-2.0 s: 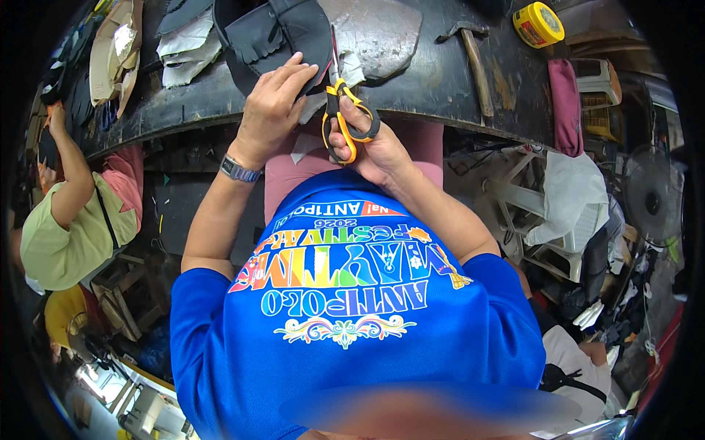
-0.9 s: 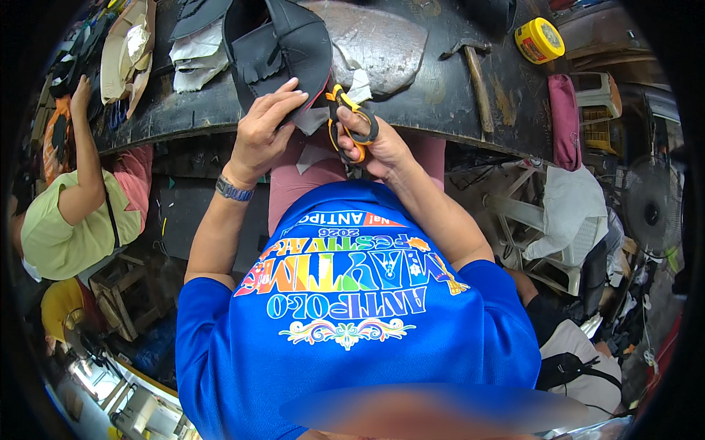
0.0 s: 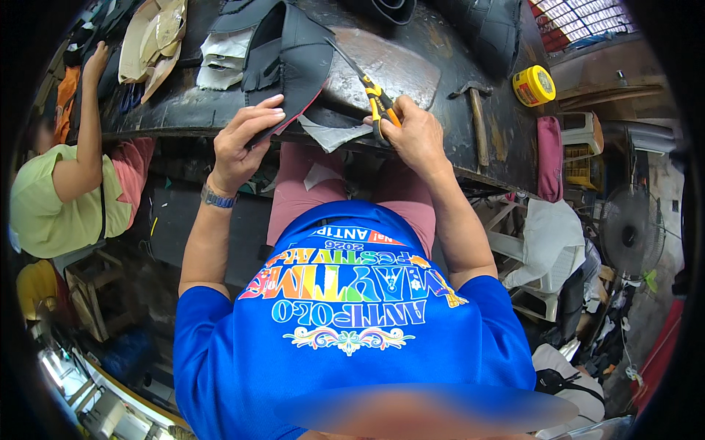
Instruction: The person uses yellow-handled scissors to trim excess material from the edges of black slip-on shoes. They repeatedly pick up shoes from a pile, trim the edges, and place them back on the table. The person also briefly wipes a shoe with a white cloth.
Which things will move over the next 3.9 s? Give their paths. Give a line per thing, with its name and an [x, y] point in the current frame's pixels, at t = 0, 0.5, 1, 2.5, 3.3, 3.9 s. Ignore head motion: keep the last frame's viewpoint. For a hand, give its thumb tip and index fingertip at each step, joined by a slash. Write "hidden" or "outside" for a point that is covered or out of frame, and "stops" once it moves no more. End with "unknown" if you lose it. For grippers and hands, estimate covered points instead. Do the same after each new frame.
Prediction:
yellow-handled scissors: [373, 92] [504, 124] [513, 135] stops
black slip-on shoe upper: [286, 64] [269, 50] [360, 115] [390, 16] stops
black slip-on shoe upper: [240, 15] [240, 15] [240, 15] [240, 15] outside [364, 121]
white fabric strip: [332, 135] [332, 135] [332, 135] [332, 135] [308, 178] [302, 181]
left hand: [267, 130]/[282, 115] [231, 91]/[234, 71] [273, 67]/[280, 46] outside outside [319, 131]/[323, 115]
right hand: [370, 120]/[399, 122] [500, 146]/[510, 151] [474, 140]/[443, 126] [358, 73]/[365, 43] [340, 174]/[330, 165] [411, 118]/[390, 120]

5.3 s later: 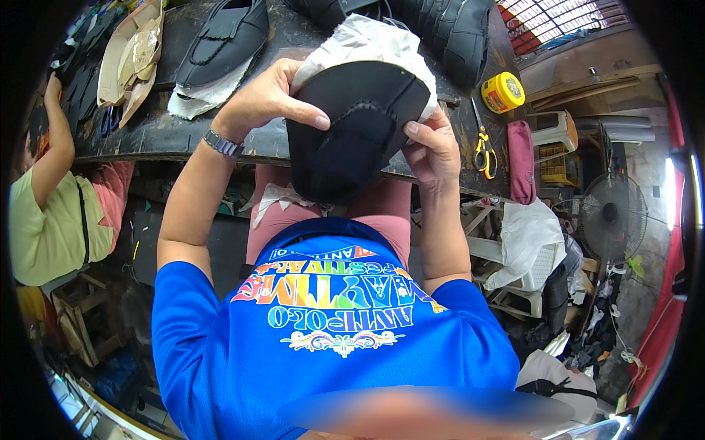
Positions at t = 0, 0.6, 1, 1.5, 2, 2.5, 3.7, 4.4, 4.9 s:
yellow-handled scissors: [483, 140] [483, 140] [483, 140] [483, 140] [482, 137] [483, 144] [368, 182] [374, 179] [375, 176]
black slip-on shoe upper: [352, 126] [336, 145] [333, 147] [329, 147] [335, 148] [300, 141] [299, 139] [298, 153] [298, 164]
white fabric strip: [369, 40] [347, 66] [338, 70] [353, 77] [355, 75] [288, 31] [294, 38] [315, 50] [331, 64]
left hand: [326, 128]/[344, 89] [333, 94]/[327, 89] [330, 87]/[323, 92] [324, 102]/[326, 83] [327, 101]/[328, 76] [271, 79]/[274, 60] [265, 81]/[268, 60] [281, 88]/[286, 75] [296, 103]/[303, 89]
right hand: [407, 129]/[409, 86] [366, 108]/[381, 80] [347, 133]/[352, 103] [343, 134]/[348, 103] [482, 159]/[492, 157] [482, 160]/[482, 159] [366, 207]/[370, 204] [372, 205]/[379, 202] [376, 201]/[376, 196]

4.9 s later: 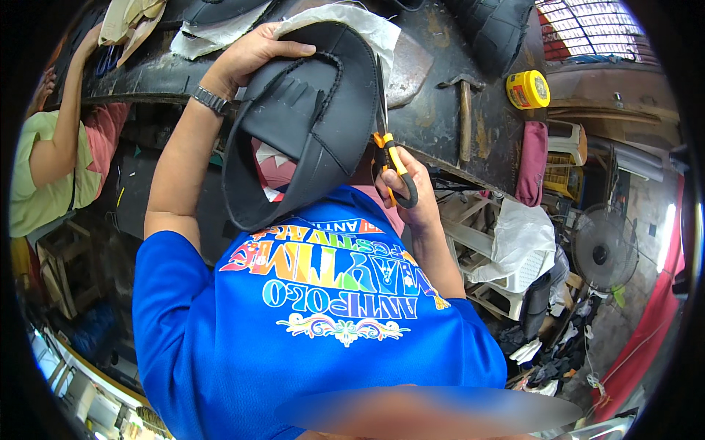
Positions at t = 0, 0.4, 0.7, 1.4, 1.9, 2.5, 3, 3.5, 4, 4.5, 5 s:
yellow-handled scissors: [386, 144] [387, 142] [384, 155] [384, 169] [384, 178] [378, 183] [375, 147] [380, 136] [370, 133] [369, 137] [374, 138]
black slip-on shoe upper: [302, 119] [301, 132] [283, 137] [271, 145] [265, 153] [276, 134] [330, 80] [313, 46] stops
white fabric strip: [358, 19] [372, 40] [364, 50] [356, 77] [350, 104] [349, 117] [382, 93] [380, 77] [378, 81] [381, 89] [379, 92]
left hand: [311, 52]/[322, 40] [319, 69]/[334, 54] [312, 75]/[328, 60] [307, 107]/[327, 93] [310, 127]/[326, 115] [302, 135]/[315, 118] [395, 67]/[393, 62] [343, 107]/[362, 75] [345, 97]/[351, 86] [343, 108]/[357, 92] [341, 106]/[357, 93]
right hand: [382, 171]/[381, 165] [389, 171]/[375, 159] [392, 184]/[378, 172] [399, 198]/[389, 190] [407, 202]/[385, 194] [396, 208]/[379, 196] [386, 155]/[367, 170] [400, 143]/[371, 165] [389, 138]/[350, 160] [382, 141]/[342, 162] [379, 145]/[353, 167]

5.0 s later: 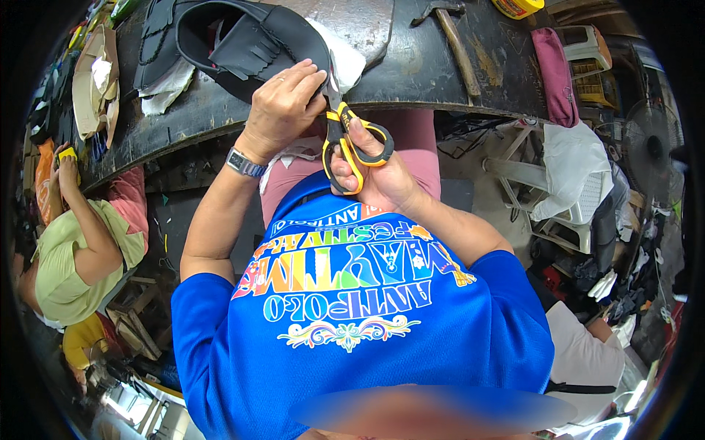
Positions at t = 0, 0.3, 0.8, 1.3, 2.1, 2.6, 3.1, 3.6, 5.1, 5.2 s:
yellow-handled scissors: [339, 117] [346, 115] [341, 101] [337, 100] [328, 110] [336, 127] [340, 122] [350, 115] [366, 138] [365, 139]
black slip-on shoe upper: [253, 49] [253, 49] [250, 51] [249, 60] [238, 86] [228, 103] [232, 108] [222, 102] [210, 116] [207, 117]
white fabric strip: [345, 62] [343, 65] [341, 69] [332, 80] [300, 101] [288, 91] [301, 100] [301, 91] [305, 120] [303, 117]
left hand: [314, 92]/[321, 73] [313, 93]/[318, 76] [305, 105]/[312, 88] [293, 120]/[304, 103] [237, 54]/[231, 50] [221, 99]/[220, 49] [234, 122]/[234, 73] [237, 126]/[238, 70] [232, 156]/[235, 70] [231, 159]/[233, 71]
right hand: [360, 118]/[343, 151] [366, 114]/[344, 140] [358, 104]/[343, 127] [352, 105]/[334, 126] [332, 142]/[344, 136] [341, 170]/[348, 140] [348, 172]/[356, 123] [354, 165]/[366, 116] [366, 178]/[373, 136] [366, 179]/[373, 132]

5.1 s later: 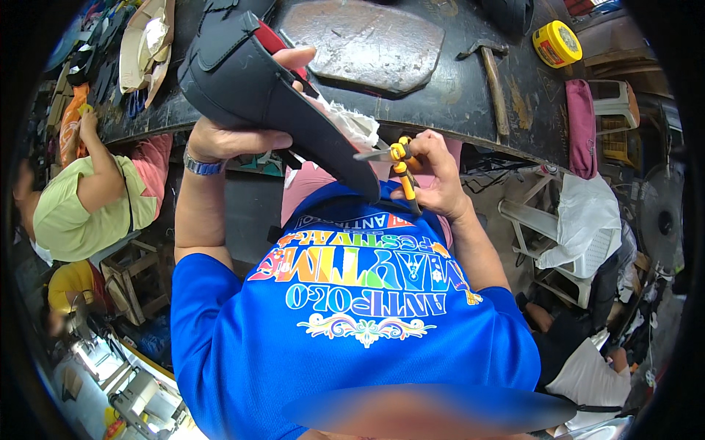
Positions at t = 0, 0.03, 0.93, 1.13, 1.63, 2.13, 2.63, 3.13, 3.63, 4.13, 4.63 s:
yellow-handled scissors: [400, 155] [399, 155] [396, 160] [395, 164] [395, 168] [396, 158] [394, 146] [397, 160] [491, 108] [524, 95] [529, 97]
black slip-on shoe upper: [268, 99] [265, 99] [263, 86] [262, 89] [265, 86] [276, 88] [292, 88] [291, 90] [252, 54] [399, 33] [385, 25]
white fabric strip: [352, 124] [352, 121] [355, 117] [356, 120] [355, 111] [361, 112] [371, 114] [366, 119] [345, 127] [334, 107] [334, 107]
left hand: [278, 141]/[300, 63] [277, 143]/[299, 64] [287, 133]/[308, 68] [289, 133]/[310, 67] [290, 128]/[312, 62] [298, 127]/[318, 84] [310, 129]/[318, 99] [312, 131]/[316, 103] [268, 97]/[296, 79] [362, 38]/[395, 19] [297, 62]/[288, 40]
right hand: [392, 192]/[406, 155] [392, 193]/[407, 151] [393, 206]/[405, 163] [390, 208]/[400, 162] [390, 208]/[402, 176] [390, 197]/[405, 165] [389, 191]/[408, 158] [392, 196]/[408, 174] [475, 133]/[487, 127] [528, 119]/[538, 121] [445, 65]/[447, 39]

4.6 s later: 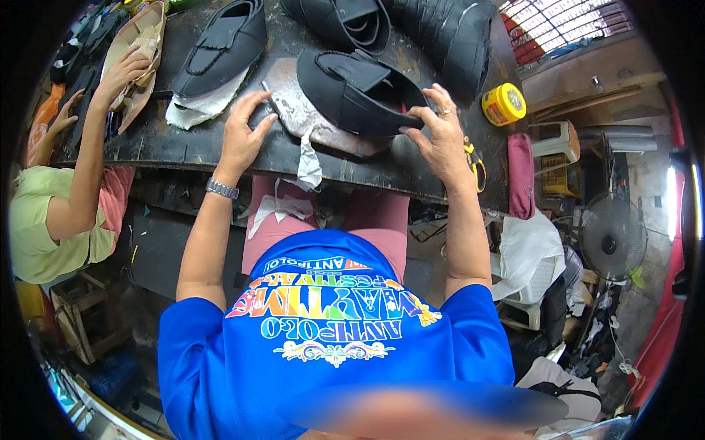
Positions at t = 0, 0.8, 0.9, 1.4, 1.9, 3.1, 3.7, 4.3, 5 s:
black slip-on shoe upper: [359, 93] [348, 6] [347, 7] [364, 17] stops
black slip-on shoe upper: [221, 49] [221, 49] [221, 49] [221, 49] [232, 50] [344, 166] [336, 161] [337, 162] [333, 176]
white fabric strip: [308, 165] [308, 165] [308, 165] [240, 216] hidden hidden hidden hidden hidden
left hand: [273, 117]/[268, 94] [278, 115]/[281, 107] [279, 115]/[282, 107] [265, 37]/[265, 26] [260, 27]/[255, 13] [295, 163]/[310, 177] [305, 148]/[324, 124] [312, 129]/[326, 111] [315, 158]/[335, 107]
right hand: [404, 131]/[409, 108] [376, 64]/[405, 37] [375, 64]/[404, 37] [324, 217]/[319, 202] unknown

